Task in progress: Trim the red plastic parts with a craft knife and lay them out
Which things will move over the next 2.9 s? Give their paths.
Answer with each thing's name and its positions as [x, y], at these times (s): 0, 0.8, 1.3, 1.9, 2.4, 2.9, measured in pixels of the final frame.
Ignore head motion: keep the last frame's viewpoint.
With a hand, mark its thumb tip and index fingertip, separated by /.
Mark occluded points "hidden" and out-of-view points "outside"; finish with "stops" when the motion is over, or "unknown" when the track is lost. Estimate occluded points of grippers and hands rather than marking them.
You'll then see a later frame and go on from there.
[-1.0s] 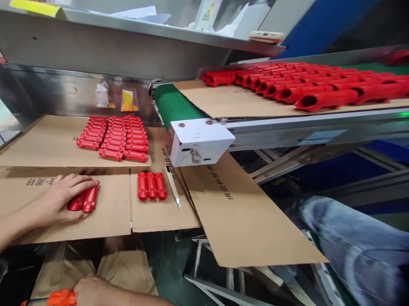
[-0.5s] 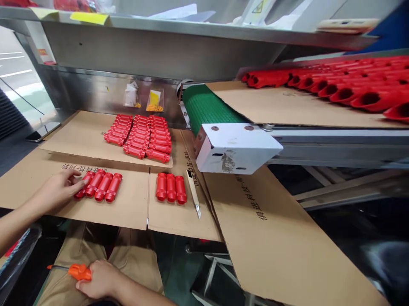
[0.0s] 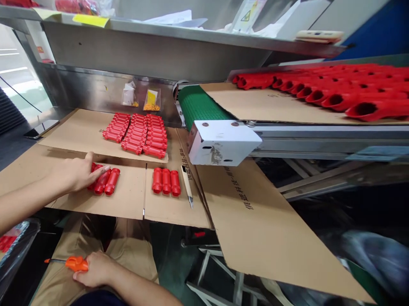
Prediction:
bunch of four red plastic parts: [104, 179] [96, 176] [57, 183] outside outside outside
orange air blow gun: [76, 264] [75, 266] [89, 260] [26, 285] [5, 253] [13, 256]
left hand: [107, 168]/[91, 159] [100, 194]/[96, 164] [62, 198]/[77, 165] outside unknown
right hand: [70, 281]/[83, 274] [71, 284]/[82, 278] [82, 275]/[89, 279] [11, 300]/[38, 293] outside/[18, 265] [3, 269]/[23, 273]

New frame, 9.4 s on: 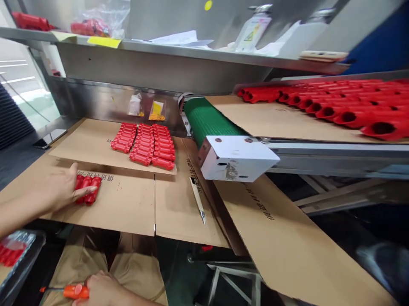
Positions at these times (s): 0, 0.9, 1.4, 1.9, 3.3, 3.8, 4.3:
bunch of three red plastic parts: [87, 190] [6, 247] outside outside hidden hidden [4, 301]
orange air blow gun: [75, 292] [112, 293] [59, 281] [55, 286] [166, 252] hidden hidden
left hand: [98, 183]/[80, 167] outside/[20, 215] outside outside unknown
right hand: outside/[83, 299] outside/[105, 300] [41, 293]/[63, 295] [39, 298]/[60, 297] [155, 247]/[159, 239] unknown

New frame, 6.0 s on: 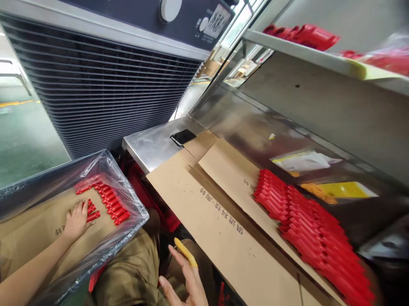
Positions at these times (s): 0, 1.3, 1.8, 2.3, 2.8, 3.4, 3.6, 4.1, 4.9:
single red plastic part: [268, 207] [268, 207] [259, 208] [254, 245] [245, 303] [220, 283] [221, 287] [225, 291] [224, 291]
left hand: [91, 218]/[91, 205] [285, 225]/[282, 216] [266, 221]/[258, 211] unknown
right hand: [165, 275]/[169, 248] outside outside outside outside outside outside outside outside

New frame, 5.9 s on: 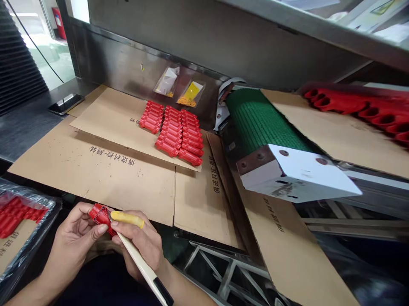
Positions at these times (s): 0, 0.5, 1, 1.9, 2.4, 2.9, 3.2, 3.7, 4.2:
cream craft knife: [143, 266] [148, 270] [169, 222] [157, 268] [158, 268] [149, 280] [160, 232] [160, 250] [155, 262]
single red plastic part: [102, 218] [104, 221] [103, 236] [94, 223] [93, 224] [96, 217] stops
left hand: [105, 221]/[101, 217] [105, 223]/[100, 218] [104, 217]/[110, 205] [107, 223]/[105, 215] [105, 224]/[101, 215] [103, 217]/[94, 202] [102, 217]/[97, 198] [101, 216]/[96, 193] [102, 218]/[94, 193]
right hand: [117, 237]/[110, 225] [121, 239]/[114, 230] [138, 213]/[132, 215] [120, 245]/[114, 231] [124, 243]/[116, 234] [121, 243]/[112, 240] [125, 228]/[121, 222] [128, 232]/[122, 222] [123, 243]/[117, 230]

